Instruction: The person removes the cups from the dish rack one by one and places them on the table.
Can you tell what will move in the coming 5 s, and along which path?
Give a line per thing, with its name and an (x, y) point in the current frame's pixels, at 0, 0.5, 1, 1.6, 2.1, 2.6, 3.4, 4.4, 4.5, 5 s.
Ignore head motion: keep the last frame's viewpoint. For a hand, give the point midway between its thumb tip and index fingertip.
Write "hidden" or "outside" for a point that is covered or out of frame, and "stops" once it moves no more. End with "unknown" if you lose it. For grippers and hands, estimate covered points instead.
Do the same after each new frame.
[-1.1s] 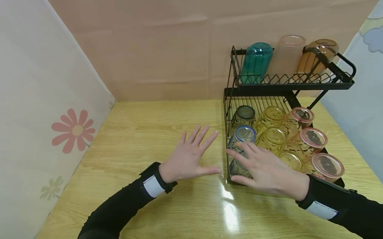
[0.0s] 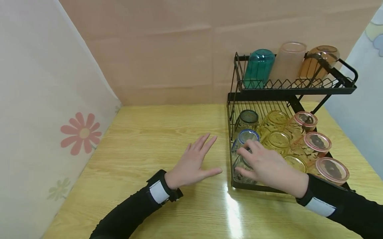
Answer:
gray-blue glass cup: (245, 169) (243, 160) (218, 149) (185, 128) (180, 131) (176, 134) (154, 139) (132, 123) (131, 121) (134, 123)
left hand: (222, 154) (207, 147) (186, 135) (167, 118) (171, 116) (169, 121) (153, 125) (135, 111) stops
right hand: (241, 164) (239, 153) (218, 143) (194, 116) (186, 123) (181, 126) (201, 170) (246, 162) (252, 160) (272, 160)

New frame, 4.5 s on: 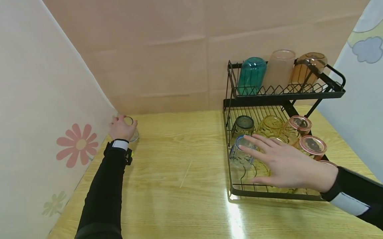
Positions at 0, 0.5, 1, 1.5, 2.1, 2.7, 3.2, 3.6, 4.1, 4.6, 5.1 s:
yellow glass cup: (281, 171) (281, 171) (281, 171) (281, 171) (281, 171) (280, 172) (278, 164) (253, 150) (229, 132) (218, 132) (211, 139)
left hand: (131, 118) (132, 121) (131, 116) (141, 106) unknown
right hand: (250, 165) (269, 163) (276, 172) (276, 181) (273, 176) (276, 174) (272, 161) (254, 139) (235, 119) (223, 120) (214, 135)

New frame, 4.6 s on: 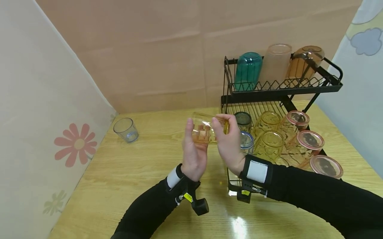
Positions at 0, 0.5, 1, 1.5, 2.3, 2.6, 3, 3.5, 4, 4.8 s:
yellow glass cup: (209, 129) (203, 136) (176, 136) (156, 124) (148, 125) stops
pink glass cup: (322, 169) (322, 169) (322, 169) (322, 169) (322, 169) (322, 169) (322, 169) (322, 169) (322, 169) (294, 164)
left hand: (198, 119) (194, 127) (176, 126) (158, 115) (149, 116) (150, 117) (151, 114) (162, 109) (183, 116) (215, 137)
right hand: (219, 117) (210, 132) (227, 162) (256, 153) (285, 150) (294, 152) (308, 154) (312, 163) (310, 169) (307, 168)

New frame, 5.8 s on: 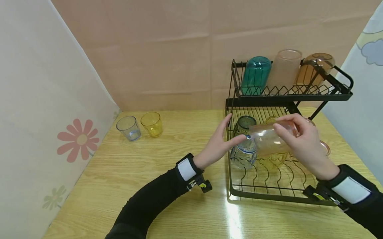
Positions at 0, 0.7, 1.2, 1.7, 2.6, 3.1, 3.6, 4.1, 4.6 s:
pink glass cup: (272, 137) (241, 124) (231, 127) (211, 127) (181, 124) (176, 124) stops
left hand: (242, 124) (218, 113) (222, 116) (205, 118) (186, 113) (179, 114) (179, 115) (191, 120) (206, 128)
right hand: (282, 124) (255, 114) (242, 117) (230, 134) (247, 157) (249, 144) (241, 135) (236, 144) (237, 145)

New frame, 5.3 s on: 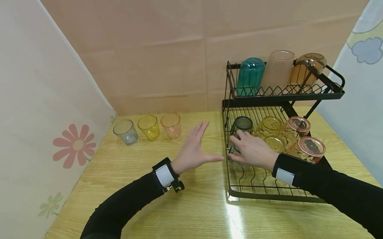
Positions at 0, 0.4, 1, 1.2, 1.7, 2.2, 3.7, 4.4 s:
blue glass cup: (239, 153) (239, 153) (246, 135) (246, 133) (234, 127) (211, 128) (200, 129) (198, 125)
left hand: (219, 139) (227, 141) (233, 123) (228, 117) (206, 119) (200, 118) (206, 119) (203, 116)
right hand: (234, 150) (235, 148) (251, 126) (253, 122) (243, 116) (219, 120) unknown

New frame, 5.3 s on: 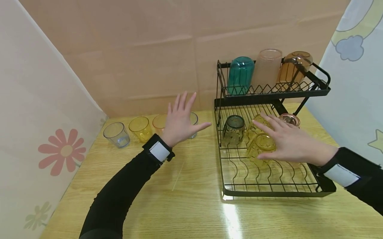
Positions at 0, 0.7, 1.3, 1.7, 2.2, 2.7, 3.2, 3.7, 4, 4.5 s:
yellow glass cup: (261, 149) (261, 149) (259, 149) (260, 142) (240, 138) (211, 137) (198, 131) (196, 133) (191, 135) (162, 154)
left hand: (206, 108) (219, 134) (223, 152) unknown
right hand: (259, 139) (254, 148) (256, 145) (257, 136) (243, 130) (216, 126) (207, 121) (200, 126) (194, 131) (212, 158)

